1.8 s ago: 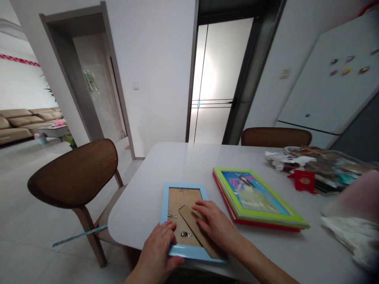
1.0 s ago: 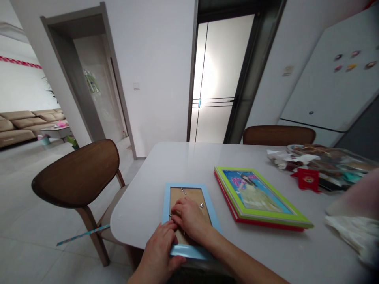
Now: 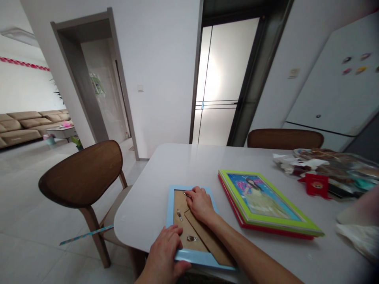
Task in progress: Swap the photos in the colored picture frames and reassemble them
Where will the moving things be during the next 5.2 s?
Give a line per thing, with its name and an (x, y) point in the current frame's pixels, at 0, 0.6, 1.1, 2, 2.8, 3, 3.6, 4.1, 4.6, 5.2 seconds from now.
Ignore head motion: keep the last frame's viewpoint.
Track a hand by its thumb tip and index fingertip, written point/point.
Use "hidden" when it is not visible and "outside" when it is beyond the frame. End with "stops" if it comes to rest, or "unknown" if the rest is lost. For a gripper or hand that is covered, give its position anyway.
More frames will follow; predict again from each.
brown backing board with stand: (192, 222) (194, 219) (149, 214) (148, 218) stops
pink portrait photo with cream paper backing: hidden hidden (195, 219) hidden (167, 228) (165, 227) (196, 215) (200, 220) (198, 219) (196, 218)
left hand: (186, 270)/(185, 254) (187, 257)/(185, 235) (144, 214)/(145, 211) unknown
right hand: (188, 196)/(186, 194) (201, 224)/(197, 215) (209, 215)/(205, 204) (212, 203)/(212, 187) (209, 225)/(203, 208) (186, 224)/(186, 201) (210, 207)/(205, 195) (212, 207)/(207, 197) (208, 209)/(210, 210) (203, 209)/(202, 205)

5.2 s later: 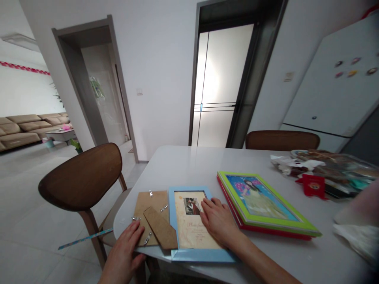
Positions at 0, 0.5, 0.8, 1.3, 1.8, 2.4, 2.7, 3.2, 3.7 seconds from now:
brown backing board with stand: (152, 218) (152, 218) (150, 219) (197, 219) (196, 217) (198, 220) stops
left hand: (138, 250)/(145, 228) (142, 252)/(144, 228) (138, 247)/(139, 231) (194, 249)/(193, 235) (201, 268)/(192, 251) (198, 270)/(191, 252) stops
right hand: (203, 209)/(201, 206) (193, 220)/(190, 212) (157, 247)/(154, 224) (218, 243)/(208, 227) (215, 234)/(207, 223) (217, 219)/(209, 216) (213, 233)/(204, 225) (207, 258)/(195, 251) (181, 219)/(178, 220)

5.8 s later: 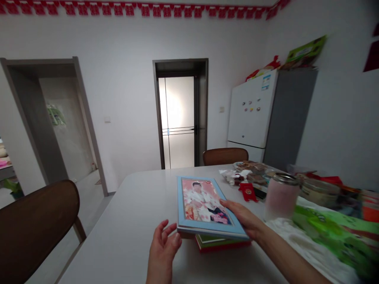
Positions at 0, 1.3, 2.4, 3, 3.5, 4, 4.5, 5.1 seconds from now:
light blue picture frame: (205, 204) (150, 199) (143, 202) (143, 202) (146, 226) (159, 283) (162, 280) (159, 279)
pink portrait photo with cream paper backing: (204, 201) (150, 197) (143, 201) (143, 201) (147, 224) hidden hidden hidden
stack of green and red picture frames: (221, 241) (150, 220) hidden (149, 205) stops
right hand: (219, 201)/(215, 202) (164, 200)/(163, 197) (158, 195)/(157, 223) (146, 210)/(150, 221) (153, 256)/(151, 233) (180, 263)/(182, 238) (186, 267)/(179, 250) (172, 266)/(166, 257)

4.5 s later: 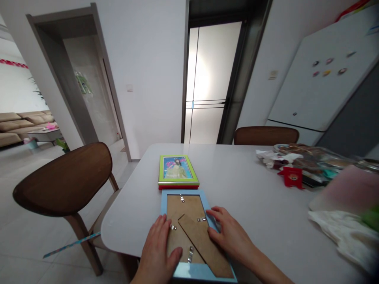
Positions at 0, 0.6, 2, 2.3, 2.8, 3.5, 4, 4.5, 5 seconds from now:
light blue picture frame: (191, 231) (188, 230) (186, 231) (186, 231) (190, 235) (194, 228) (200, 232) (200, 229) (201, 229)
brown backing board with stand: (190, 227) (186, 227) (186, 227) (186, 227) (184, 222) (141, 228) (130, 229) stops
pink portrait photo with cream paper backing: hidden hidden hidden hidden hidden (194, 227) (198, 223) (161, 223) (163, 227)
left hand: (174, 247)/(170, 221) (164, 236)/(165, 215) (164, 239)/(165, 216) (164, 239)/(165, 216) (169, 226)/(164, 211) (124, 226)/(122, 214) (223, 270)/(213, 225) (143, 243)/(141, 228) (146, 250)/(145, 235)
right hand: (212, 227)/(205, 212) (200, 223)/(193, 216) (181, 201)/(178, 198) (184, 216)/(183, 207) (191, 230)/(185, 217) (214, 220)/(209, 201) (215, 214)/(215, 192) (221, 213)/(217, 203) (215, 213)/(214, 201)

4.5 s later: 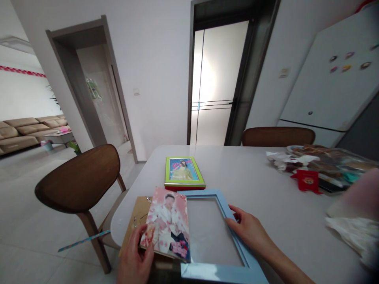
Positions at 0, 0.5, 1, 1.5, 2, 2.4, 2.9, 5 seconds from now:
brown backing board with stand: (140, 221) (140, 221) (140, 221) (140, 221) (140, 221) (140, 221) (146, 224) (203, 223)
pink portrait photo with cream paper backing: (168, 223) (170, 227) (175, 213) (197, 217) (209, 227) (205, 228) (205, 226) hidden
left hand: (151, 240)/(148, 226) (154, 248)/(153, 233) (173, 240)/(178, 215) (190, 226)/(189, 215) outside/(195, 244) outside/(193, 265) (132, 256)/(139, 227) outside/(203, 255)
right hand: (229, 216)/(225, 205) (223, 216)/(222, 203) (185, 206)/(187, 188) (213, 209)/(206, 198) (219, 213)/(209, 200) (214, 214)/(212, 206) (169, 241)/(169, 222) (224, 217)/(218, 218)

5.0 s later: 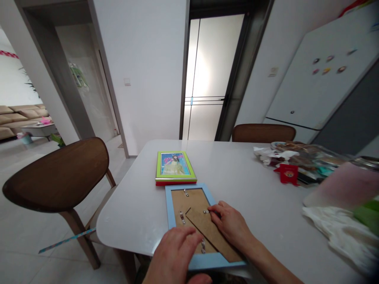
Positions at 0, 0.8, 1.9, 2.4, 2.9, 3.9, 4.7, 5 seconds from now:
light blue picture frame: (195, 221) (193, 220) (194, 225) (195, 224) (195, 225) (198, 227) (246, 202) (251, 197)
brown backing board with stand: (195, 219) (195, 219) (195, 219) (195, 219) (195, 219) (196, 226) hidden hidden
left hand: outside/(192, 249) (194, 273)/(188, 257) (190, 277)/(186, 261) (191, 276)/(185, 260) (192, 276)/(185, 260) (193, 280)/(192, 257) (233, 227)/(218, 197) (239, 231)/(231, 205)
right hand: (213, 211)/(208, 211) (208, 261)/(194, 249) (206, 276)/(193, 258) (182, 226)/(174, 223) (189, 206)/(183, 202) (209, 192)/(208, 190) (260, 200)/(259, 191) (266, 194)/(263, 187)

